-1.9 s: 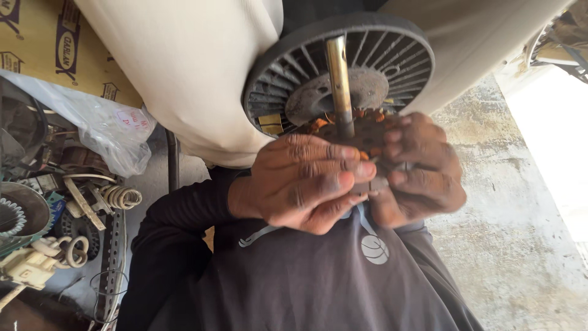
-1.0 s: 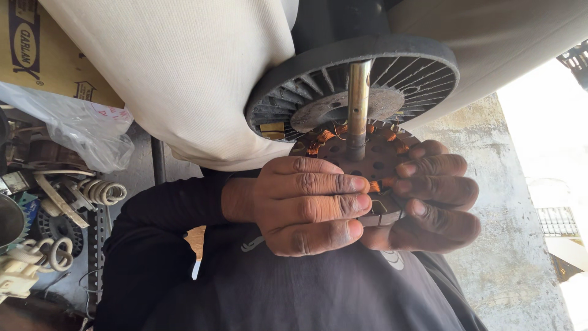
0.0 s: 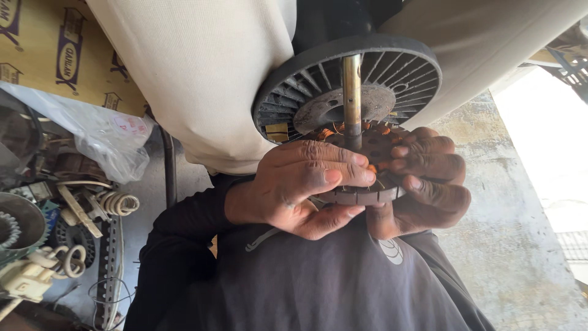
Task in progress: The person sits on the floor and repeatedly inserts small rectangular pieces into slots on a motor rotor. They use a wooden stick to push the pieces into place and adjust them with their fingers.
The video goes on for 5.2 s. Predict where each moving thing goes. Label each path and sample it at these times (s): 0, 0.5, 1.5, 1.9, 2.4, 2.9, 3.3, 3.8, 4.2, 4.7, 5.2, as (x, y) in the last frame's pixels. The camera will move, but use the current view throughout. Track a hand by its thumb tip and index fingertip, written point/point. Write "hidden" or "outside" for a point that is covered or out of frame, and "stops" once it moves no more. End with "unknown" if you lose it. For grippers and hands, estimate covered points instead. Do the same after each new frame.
motor rotor with copper windings and metal shaft: (355, 161) (360, 161) (368, 181) (375, 199) (372, 214) (364, 212) (353, 174) (362, 190) (367, 202) (365, 186) (362, 187)
left hand: (361, 205)/(340, 169) (368, 202)/(359, 167) (368, 204)/(369, 159) (372, 212)/(361, 170) (361, 220)/(355, 184) (349, 227)/(362, 187) (344, 220)/(362, 181) (358, 211)/(369, 189) (355, 210)/(368, 172) (346, 195)/(347, 159) (361, 195)/(332, 188)
right hand: (373, 192)/(412, 184) (381, 184)/(417, 179) (390, 185)/(418, 173) (398, 207)/(427, 193) (391, 216)/(421, 224) (368, 217)/(396, 219) (359, 191)/(373, 198) (397, 188)/(397, 197) (383, 201)/(390, 217) (419, 185)/(405, 164) (409, 173)/(404, 153)

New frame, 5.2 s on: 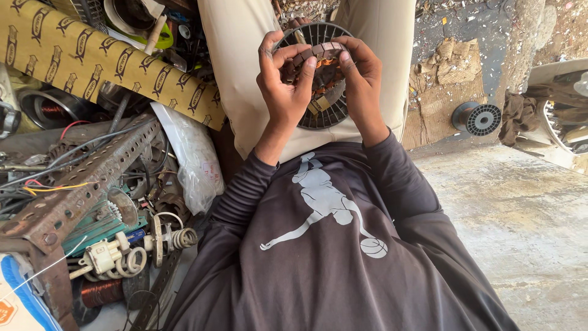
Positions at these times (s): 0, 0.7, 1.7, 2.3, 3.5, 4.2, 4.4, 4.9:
motor rotor with copper windings and metal shaft: (317, 68) (305, 127) (296, 68) (300, 44) (301, 40) (297, 25) (294, 23) (295, 31)
left hand: (311, 60)/(280, 32) (329, 174)/(307, 150) (326, 111)/(307, 92) (320, 76)/(298, 54) (317, 79)/(309, 44) (318, 68)/(304, 36) (317, 67)/(291, 23) (317, 70)/(300, 37)
right hand: (343, 54)/(335, 44) (382, 115)/(361, 115) (358, 76)/(341, 81) (355, 61)/(342, 61) (353, 54)/(341, 61) (353, 45)/(343, 53) (355, 46)/(344, 53) (357, 51)/(345, 56)

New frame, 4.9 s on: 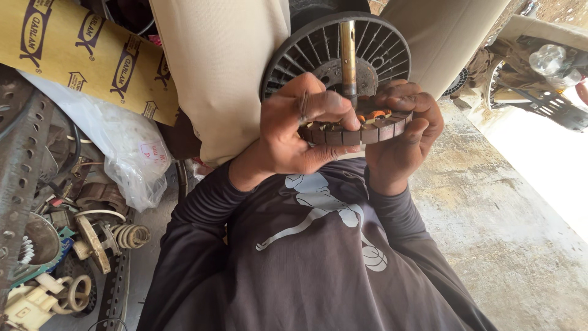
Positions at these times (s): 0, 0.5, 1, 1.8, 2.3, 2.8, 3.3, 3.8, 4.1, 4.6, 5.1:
motor rotor with copper windings and metal shaft: (353, 121) (351, 124) (350, 125) (339, 210) stops
small yellow insulation paper piece: hidden hidden hidden hidden (284, 169) (292, 183) (297, 194) (302, 197) (307, 201) (332, 238) (339, 251)
left hand: (360, 152)/(349, 108) (350, 160)/(345, 154) (333, 144)/(332, 106) (284, 141)/(277, 138) (285, 177)/(285, 174) (289, 185)/(284, 182) (299, 204)/(294, 199) (305, 206)/(300, 201) (306, 212)/(301, 208) (335, 252)/(328, 248) (338, 255)/(331, 255)
right hand: (422, 131)/(393, 110) (421, 151)/(390, 130) (424, 117)/(396, 97) (343, 179)/(347, 179) (290, 168)/(288, 159) (299, 188)/(299, 185) (303, 195)/(301, 191) (307, 196)/(305, 190) (315, 191)/(308, 188) (344, 222)/(336, 217) (350, 261)/(344, 247)

